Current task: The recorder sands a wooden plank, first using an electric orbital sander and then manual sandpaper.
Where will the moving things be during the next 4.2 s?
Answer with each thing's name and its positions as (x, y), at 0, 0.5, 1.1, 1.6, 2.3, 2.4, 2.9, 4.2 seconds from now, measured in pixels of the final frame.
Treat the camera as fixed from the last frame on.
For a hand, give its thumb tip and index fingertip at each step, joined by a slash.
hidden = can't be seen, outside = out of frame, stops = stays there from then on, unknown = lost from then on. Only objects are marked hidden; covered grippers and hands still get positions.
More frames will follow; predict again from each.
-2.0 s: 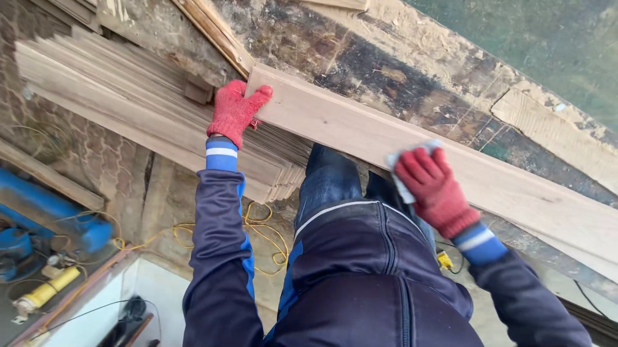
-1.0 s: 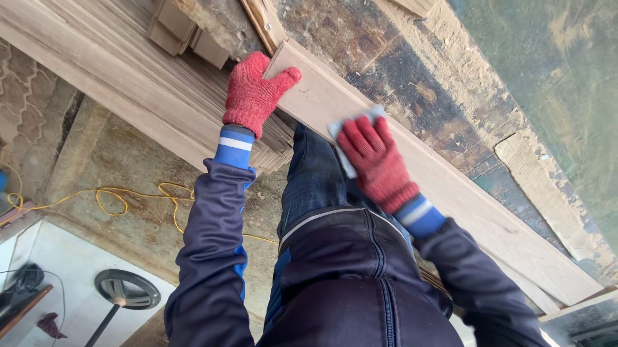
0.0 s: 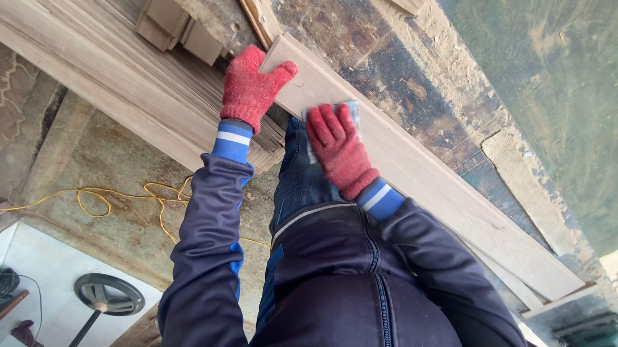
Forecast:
long pale wooden plank: (417, 173) (423, 182) (438, 188) (438, 176) (439, 182) (437, 181) (461, 193) (439, 167)
folded blue-grey sandpaper: (330, 127) (346, 143) (393, 166) (331, 88) (330, 78) (327, 72) (396, 105) (413, 161)
left hand: (293, 68)/(269, 70) (304, 78)/(279, 85) (305, 79)/(279, 86) (293, 91)/(282, 83) (291, 88)/(280, 81) (292, 88)/(282, 81) (337, 101)/(319, 90) (292, 47)/(263, 32)
right hand: (320, 145)/(311, 122) (339, 154)/(327, 137) (381, 175)/(372, 161) (304, 84)/(314, 67) (314, 87)/(323, 63) (313, 82)/(320, 56) (375, 109)/(389, 94) (394, 175)/(387, 157)

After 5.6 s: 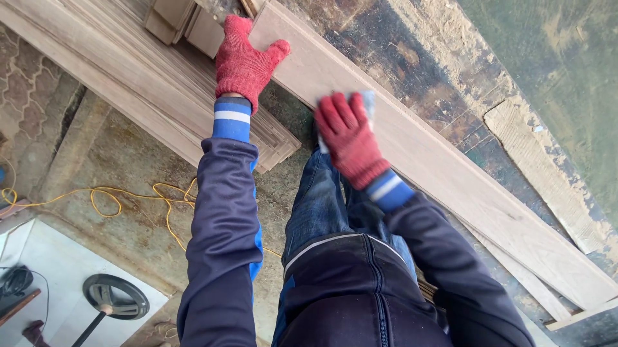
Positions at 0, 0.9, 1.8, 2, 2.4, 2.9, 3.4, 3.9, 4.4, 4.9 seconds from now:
long pale wooden plank: (425, 159) (431, 161) (437, 179) (447, 185) (427, 176) (446, 189) (481, 177) (455, 169) (456, 160) (467, 160)
folded blue-grey sandpaper: (345, 116) (398, 157) (331, 110) (355, 129) (388, 168) (378, 156) (488, 214) (497, 210) (459, 180) (436, 161)
left hand: (285, 45)/(250, 28) (279, 47)/(245, 30) (284, 54)/(255, 35) (281, 62)/(258, 50) (274, 61)/(263, 64) (292, 52)/(278, 50) (465, 118)/(472, 81) (406, 68)/(400, 31) (417, 67)/(414, 28) (421, 66)/(418, 24)
right hand: (327, 134)/(318, 108) (377, 168)/(368, 140) (316, 125)/(302, 98) (341, 147)/(335, 121) (364, 176)/(369, 150) (367, 169)/(360, 149) (465, 224)/(471, 201) (477, 222)/(478, 201) (439, 193)/(436, 171) (420, 176)/(416, 154)

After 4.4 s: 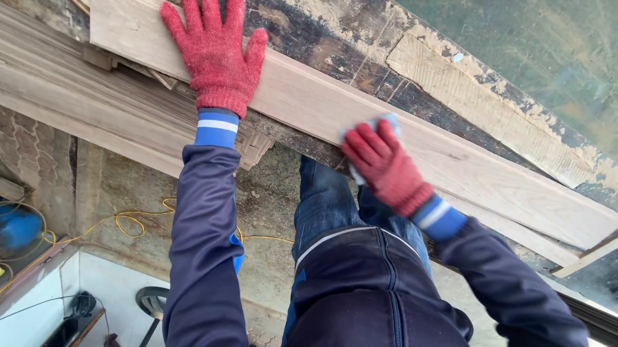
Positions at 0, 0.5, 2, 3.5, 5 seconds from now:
long pale wooden plank: (362, 120) (367, 118) (400, 129) (412, 129) (431, 122)
folded blue-grey sandpaper: (371, 144) (337, 128) (472, 188) (471, 171) (486, 180)
left hand: (266, 28)/outside (267, 25)/outside (279, 18)/outside (401, 74)/(401, 27) (427, 68)/(427, 16)
right hand: (354, 163)/(339, 140) (327, 150)/(310, 126) (452, 203)/(451, 178) (449, 193)/(468, 166) (470, 198)/(486, 170)

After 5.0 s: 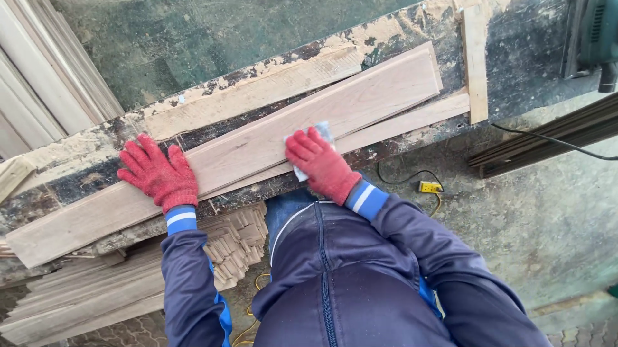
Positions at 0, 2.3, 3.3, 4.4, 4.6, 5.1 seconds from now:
long pale wooden plank: (241, 154) hidden (257, 140) (145, 203) (128, 206) (124, 206)
folded blue-grey sandpaper: (310, 147) (471, 95) (427, 45) (128, 216) (88, 225) (97, 225)
right hand: (322, 165)/(294, 144) (483, 98)/(481, 70) (422, 53)/(420, 48) (133, 236)/(125, 219) (98, 246)/(83, 233) (100, 239)/(93, 228)

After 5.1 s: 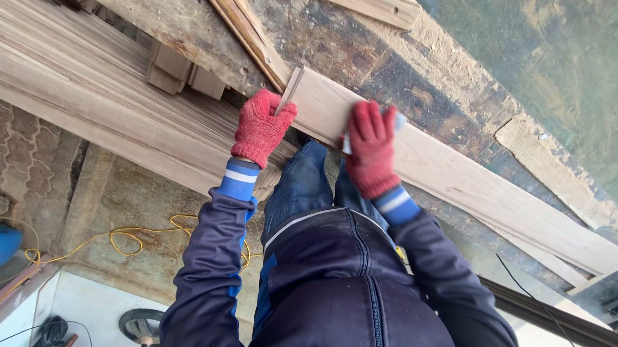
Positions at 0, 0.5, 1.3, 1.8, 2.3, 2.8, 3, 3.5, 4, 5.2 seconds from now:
long pale wooden plank: (454, 178) (440, 173) (437, 185) (436, 177) (434, 179) (434, 183) (432, 179) (438, 180) (440, 183) (453, 190)
folded blue-grey sandpaper: (372, 129) (367, 134) (340, 119) (348, 117) (339, 113) (385, 169) (331, 139) (307, 127) (314, 128) (384, 169)
left hand: (291, 102)/(280, 103) (287, 101)/(277, 100) (287, 107)/(281, 108) (285, 107)/(279, 107) (286, 108)/(278, 110) (281, 108)/(280, 106) (281, 107)/(281, 105) (282, 107)/(280, 104) (285, 110)/(287, 107) (276, 110)/(273, 106)
right hand: (343, 134)/(351, 116) (335, 135)/(345, 120) (317, 127)/(318, 113) (326, 126)/(328, 113) (315, 123)/(318, 104) (358, 174)/(359, 161) (312, 154)/(304, 143) (287, 139)/(279, 127) (295, 140)/(286, 128) (367, 181)/(358, 165)

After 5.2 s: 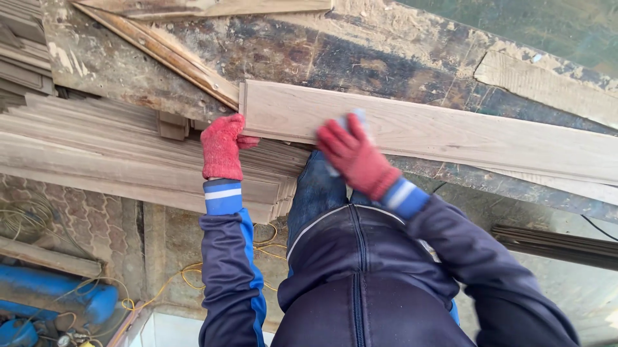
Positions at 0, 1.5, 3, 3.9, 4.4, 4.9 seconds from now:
long pale wooden plank: (449, 136) (437, 137) (430, 126) (491, 148) (494, 148) (475, 142)
folded blue-grey sandpaper: (344, 137) (321, 121) (328, 135) (428, 153) (453, 156) (507, 165)
left hand: (238, 121)/(238, 119) (240, 120)/(240, 122) (239, 112)/(239, 113) (376, 90)/(355, 60) (373, 88)/(358, 60) (363, 87)/(351, 62)
right hand: (333, 154)/(315, 141) (301, 126)/(297, 120) (309, 149)/(300, 142) (411, 171)/(408, 152) (435, 172)/(428, 157) (485, 179)/(478, 164)

